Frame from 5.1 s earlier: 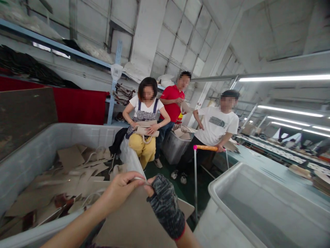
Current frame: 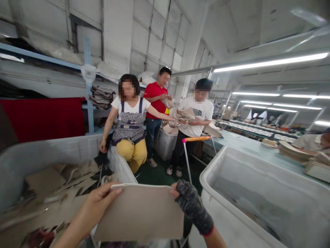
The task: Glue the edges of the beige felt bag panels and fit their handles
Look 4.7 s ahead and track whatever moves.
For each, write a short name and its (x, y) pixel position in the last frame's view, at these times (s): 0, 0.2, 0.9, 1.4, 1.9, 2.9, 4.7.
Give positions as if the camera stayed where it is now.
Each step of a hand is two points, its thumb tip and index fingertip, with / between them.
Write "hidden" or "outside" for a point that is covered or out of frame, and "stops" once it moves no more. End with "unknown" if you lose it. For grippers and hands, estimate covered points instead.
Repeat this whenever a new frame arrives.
beige felt bag body: (140, 212) (135, 223) (121, 236) (117, 239) (120, 229) (122, 230) (113, 242)
left hand: (121, 189)/(121, 190) (120, 189)/(121, 192) (120, 194)/(122, 202) (114, 198)/(115, 207) (113, 198)/(113, 203) (110, 201)/(110, 204) (107, 214)/(110, 210)
right hand: (172, 188)/(171, 190) (168, 194)/(166, 195) (134, 200)/(133, 195) (129, 200)/(126, 201) (138, 198)/(137, 198) (134, 198)/(128, 197) (128, 212)/(122, 208)

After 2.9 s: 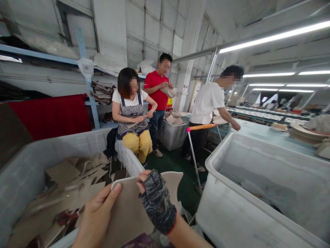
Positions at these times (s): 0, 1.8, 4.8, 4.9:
beige felt bag body: (134, 209) (127, 218) hidden hidden
left hand: (121, 185)/(121, 188) (120, 196)/(121, 193) unknown
right hand: (142, 181)/(137, 181) (138, 194)/(133, 191) outside outside

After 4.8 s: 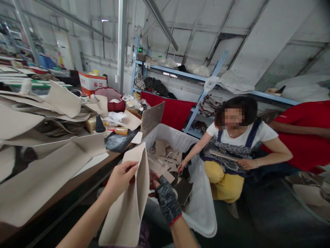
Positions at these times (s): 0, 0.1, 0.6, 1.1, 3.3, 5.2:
beige felt bag body: (129, 198) (124, 202) (91, 245) outside hidden hidden
glue bottle with red nozzle: (120, 130) (120, 130) (120, 130) (120, 130) hidden outside
left hand: (140, 166)/(141, 167) (138, 170)/(139, 170) (109, 203)/(113, 201) (99, 221)/(107, 215) unknown
right hand: (153, 177)/(150, 173) (152, 175)/(147, 171) (116, 198)/(118, 191) (119, 221)/(119, 213) unknown

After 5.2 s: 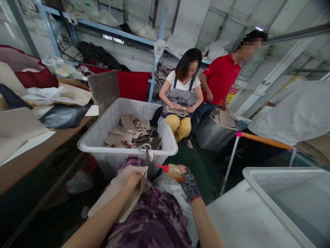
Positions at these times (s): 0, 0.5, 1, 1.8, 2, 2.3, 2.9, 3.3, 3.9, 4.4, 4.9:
glue bottle with red nozzle: (175, 172) (163, 171) (159, 170) (157, 172) (159, 170) (158, 171) (159, 175) (159, 176) (159, 179) (159, 182) (158, 185)
right hand: (184, 171)/(179, 175) (167, 169)/(169, 166) (161, 170)/(164, 165) (160, 171)/(161, 166) (162, 170)/(163, 164) (160, 171)/(162, 164) (164, 170)/(165, 167) (163, 172)/(164, 167) (164, 174)/(165, 170) (165, 175)/(165, 172) (164, 177)/(163, 174)

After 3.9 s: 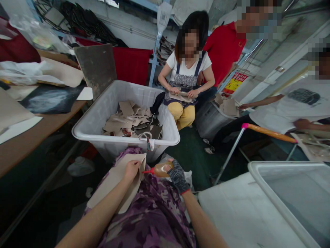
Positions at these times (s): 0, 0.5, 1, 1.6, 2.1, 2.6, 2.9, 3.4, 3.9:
glue bottle with red nozzle: (162, 170) (162, 174) (161, 178) (160, 182) (159, 183) (159, 183) (157, 180) (162, 177) (161, 173)
left hand: (142, 161)/(141, 165) (142, 160)/(141, 163) (142, 159)/(141, 162) (140, 157)/(140, 161) (139, 156)/(139, 160) stops
right hand: (167, 166)/(168, 161) (168, 168)/(168, 164) (167, 170)/(166, 166) (165, 172)/(163, 169) (163, 173)/(161, 170) (162, 172)/(159, 171) (161, 170)/(159, 170) (165, 167)/(164, 167) (164, 164)/(164, 165)

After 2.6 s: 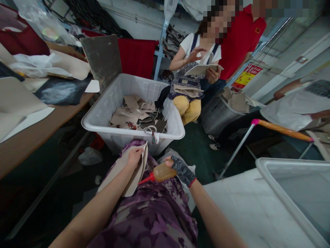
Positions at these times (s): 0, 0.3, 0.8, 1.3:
glue bottle with red nozzle: (163, 172) (162, 170) (166, 167) (166, 164)
right hand: (167, 162)/(164, 161) (166, 161)/(164, 160) (170, 158)/(168, 158) (169, 156)/(169, 156)

